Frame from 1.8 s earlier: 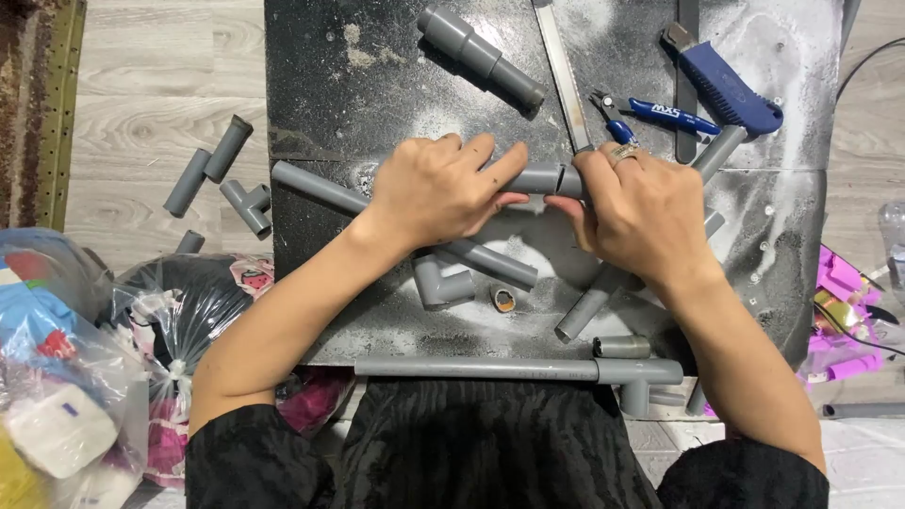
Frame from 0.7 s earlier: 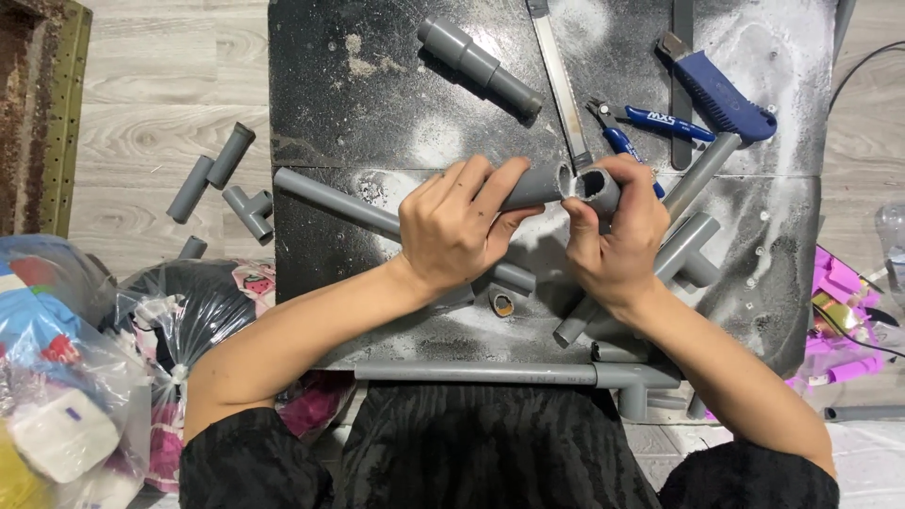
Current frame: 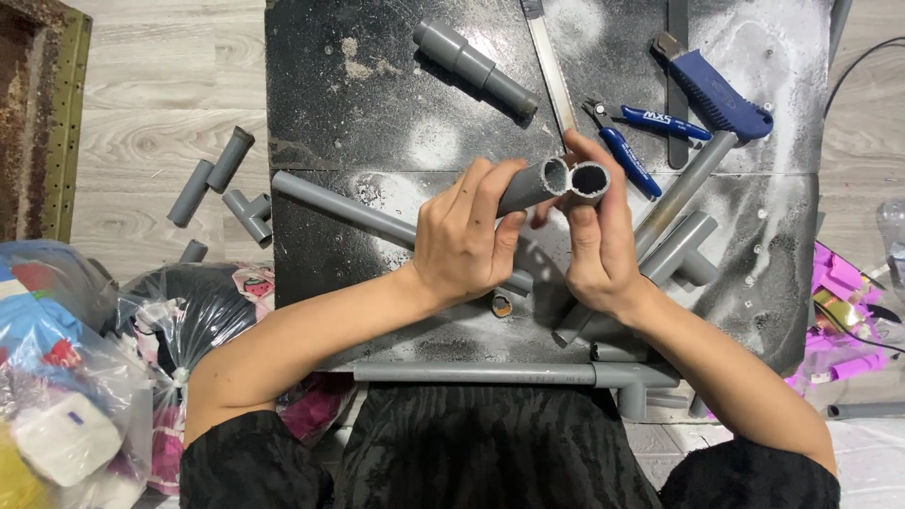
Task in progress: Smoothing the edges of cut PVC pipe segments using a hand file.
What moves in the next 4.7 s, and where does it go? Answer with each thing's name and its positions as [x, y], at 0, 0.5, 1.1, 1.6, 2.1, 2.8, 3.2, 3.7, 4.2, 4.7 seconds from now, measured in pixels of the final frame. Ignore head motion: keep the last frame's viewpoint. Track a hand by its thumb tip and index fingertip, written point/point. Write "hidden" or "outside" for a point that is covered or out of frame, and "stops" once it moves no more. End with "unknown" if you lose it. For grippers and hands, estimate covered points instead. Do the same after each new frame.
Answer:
longer gray PVC pipe segment: [509, 197] [517, 185] [493, 196] [490, 187] [478, 155] [454, 111] [481, 138] [478, 144] stops
short gray PVC pipe segment: [588, 187] [595, 175] [582, 196] [579, 189] [568, 140] [545, 67] [568, 122] [573, 124] [581, 126] [587, 123]
blue-handled flush cutters: [629, 131] [629, 131] [629, 131] [629, 131] [629, 131] [641, 165] [569, 174] stops
left hand: [521, 211]/[528, 158] [529, 204]/[527, 145] [516, 200]/[522, 158] [523, 199]/[497, 167] [495, 166]/[495, 130] [478, 116]/[465, 76] [489, 146]/[498, 106] [496, 147]/[508, 110] [490, 146]/[514, 111] [491, 136]/[517, 106]
right hand: [588, 207]/[579, 133] [571, 196]/[571, 141] [571, 203]/[585, 189] [552, 195]/[565, 186] [622, 188]/[623, 106] [635, 186]/[622, 149] [576, 190]/[550, 177] [583, 183]/[554, 185] [585, 183]/[551, 209] [583, 171]/[566, 210]

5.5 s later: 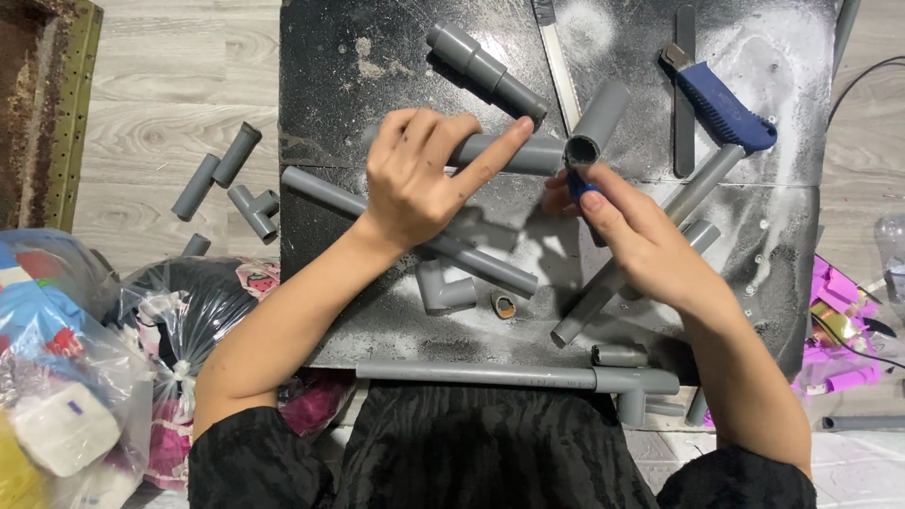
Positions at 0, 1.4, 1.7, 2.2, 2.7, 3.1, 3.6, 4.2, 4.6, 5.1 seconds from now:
longer gray PVC pipe segment: [470, 150] [488, 159] [478, 151] [478, 158] [481, 159] [491, 164] [485, 139] [496, 141] [493, 141] [504, 134]
blue-handled flush cutters: [580, 184] [600, 191] [596, 188] [593, 198] [593, 200] [600, 191] [581, 196] [569, 194] [564, 188] [550, 198]
left hand: [487, 143]/[532, 119] [501, 148]/[538, 119] [497, 144]/[531, 110] [498, 147]/[530, 121] [502, 148]/[534, 122] [506, 151]/[541, 123] [484, 138]/[508, 96] [507, 150]/[523, 95] [499, 147]/[514, 100] [506, 143]/[521, 92]
right hand: [585, 189]/[553, 193] [575, 180]/[597, 206] [568, 183]/[589, 207] [567, 189]/[559, 203] [565, 186]/[571, 209] [578, 176]/[597, 211] [554, 193]/[577, 205] [550, 200]/[573, 197] [550, 196]/[567, 180] [549, 200]/[563, 182]

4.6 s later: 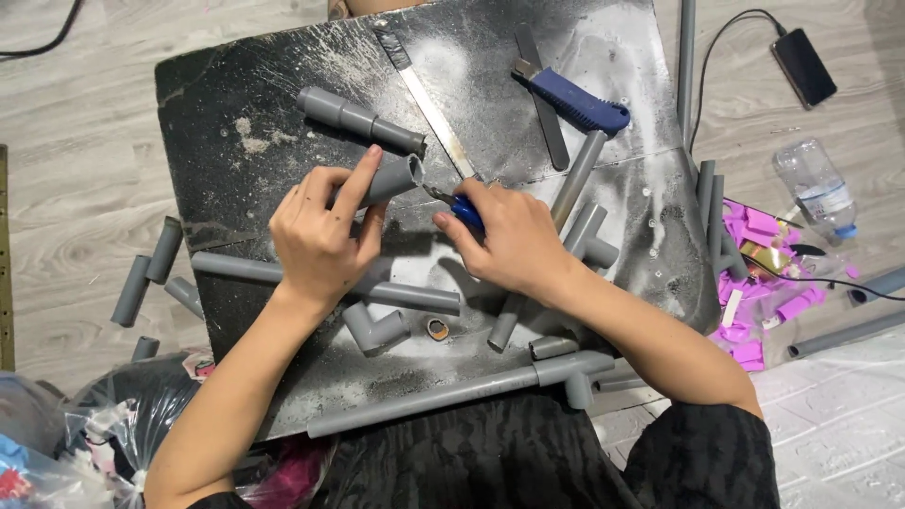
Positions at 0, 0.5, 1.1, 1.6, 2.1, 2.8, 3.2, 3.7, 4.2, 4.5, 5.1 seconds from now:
longer gray PVC pipe segment: [373, 185] [393, 175] [393, 176] [392, 176] [391, 178] [386, 169] [387, 172] [367, 180] [329, 224] [348, 215] [314, 194]
short gray PVC pipe segment: hidden hidden hidden hidden hidden hidden hidden [631, 204] [507, 196] [498, 200] [507, 178]
blue-handled flush cutters: [462, 208] [454, 219] [447, 230] [441, 234] [457, 233] stops
left hand: [383, 188]/[379, 146] [391, 183]/[385, 138] [379, 189]/[380, 137] [391, 185]/[384, 143] [391, 187]/[387, 146] [381, 182]/[379, 132] [381, 185]/[381, 138] [387, 203]/[388, 151] [399, 212]/[384, 169] [405, 215]/[391, 176] [346, 202]/[349, 171]
right hand: [441, 220]/[459, 201] [443, 223]/[456, 203] [434, 231]/[446, 195] [434, 236]/[443, 205] [513, 199]/[495, 191] [809, 167]/[754, 162] outside/[870, 136] [605, 222]/[627, 176] [479, 213]/[497, 173] [482, 218]/[485, 177] [514, 170]/[492, 161]

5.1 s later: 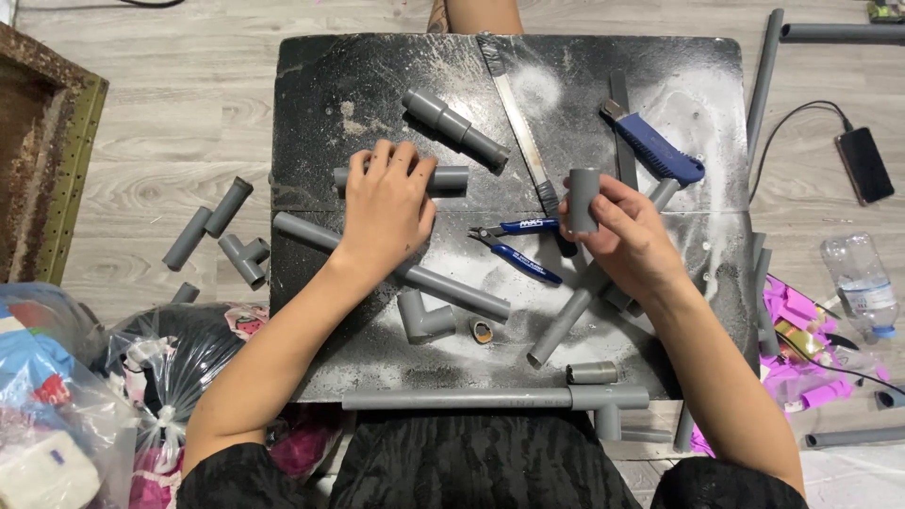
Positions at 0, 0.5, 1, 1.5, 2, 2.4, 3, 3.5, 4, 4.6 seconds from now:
longer gray PVC pipe segment: [402, 178] [433, 184] [442, 172] [213, 178] [284, 231] [225, 250] stops
short gray PVC pipe segment: [583, 201] [591, 203] [615, 193] [615, 192] [593, 213] [520, 237] [443, 176] [458, 195] [476, 195] [488, 217]
flat dark hand file: [624, 139] [624, 139] [624, 139] [624, 139] [624, 139] [624, 139] [624, 139] [609, 146] [519, 169] [515, 162]
left hand: [421, 193]/[432, 165] [442, 192]/[461, 156] [454, 182]/[474, 143] [229, 162]/[208, 128] [291, 215]/[271, 213] [211, 146]/[252, 99] [444, 193]/[448, 162] [459, 215]/[465, 180] [480, 215]/[477, 174] [501, 238]/[487, 199]
right hand: [594, 194]/[570, 184] [590, 203]/[598, 183] [618, 186]/[621, 169] [612, 201]/[620, 174] [587, 228]/[598, 196] [508, 258]/[510, 210] [631, 175]/[643, 169] [636, 186]/[638, 162] [563, 212]/[531, 167] [540, 215]/[525, 168]

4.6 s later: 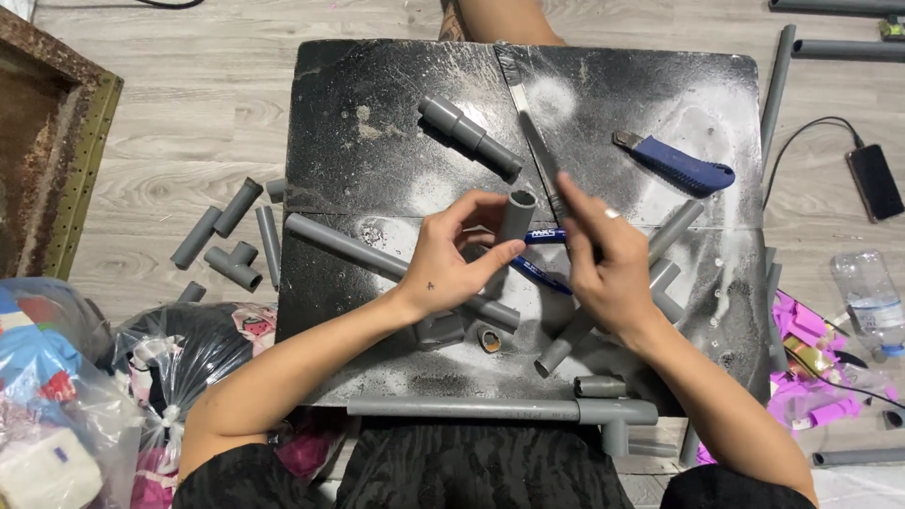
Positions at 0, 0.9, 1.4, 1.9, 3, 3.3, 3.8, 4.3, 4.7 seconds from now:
short gray PVC pipe segment: [515, 221] [481, 187] [471, 178] [508, 211] [506, 216] [507, 216] [509, 217] [513, 215] [511, 203]
blue-handled flush cutters: [539, 256] [539, 256] [527, 255] [576, 240] [570, 241] [568, 242] [568, 238] stops
flat dark hand file: [549, 167] [593, 179] [610, 180] stops
left hand: [527, 242]/[513, 203] [492, 208]/[481, 168] [482, 200]/[469, 164] [515, 233]/[504, 193] [499, 209]/[505, 202] [497, 210]/[507, 206] [503, 215]/[515, 208] [509, 224]/[515, 207] [508, 216]/[509, 186]
right hand: [568, 221]/[556, 173] [608, 207]/[610, 177] [533, 280]/[529, 231] [564, 246]/[561, 202] [559, 247]/[549, 212] [556, 243]/[548, 210] [556, 239]/[552, 215] [567, 234]/[581, 227] [561, 237]/[577, 228]

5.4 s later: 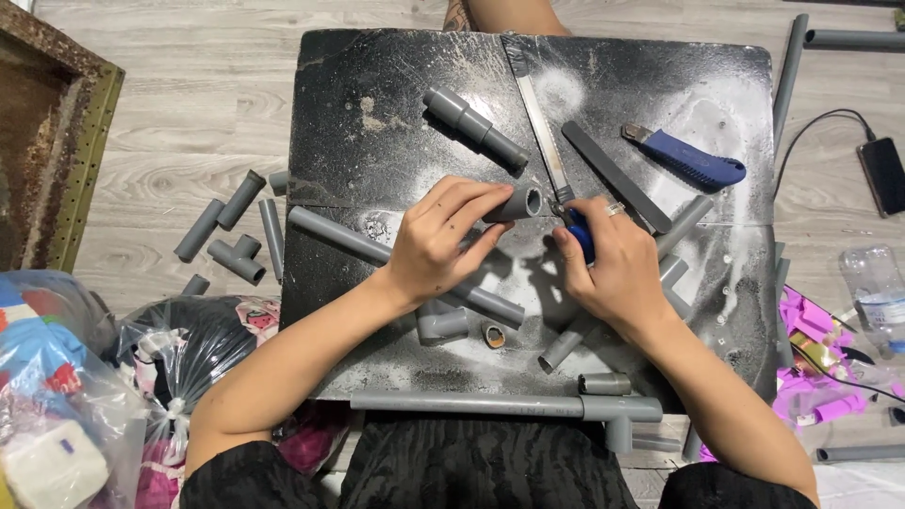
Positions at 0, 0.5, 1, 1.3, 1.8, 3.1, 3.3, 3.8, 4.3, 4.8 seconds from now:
short gray PVC pipe segment: [513, 204] [509, 207] [515, 213] [516, 215] [514, 217] [518, 205] [517, 210] [518, 216] [517, 219] [518, 223]
right hand: [559, 230]/[568, 207] [555, 229]/[560, 202] [550, 230]/[568, 213] [553, 235]/[580, 217] [553, 234]/[559, 207] [564, 228]/[584, 215] [560, 231]/[572, 213] [558, 234]/[570, 213] [560, 234]/[570, 215] [562, 237]/[577, 227]

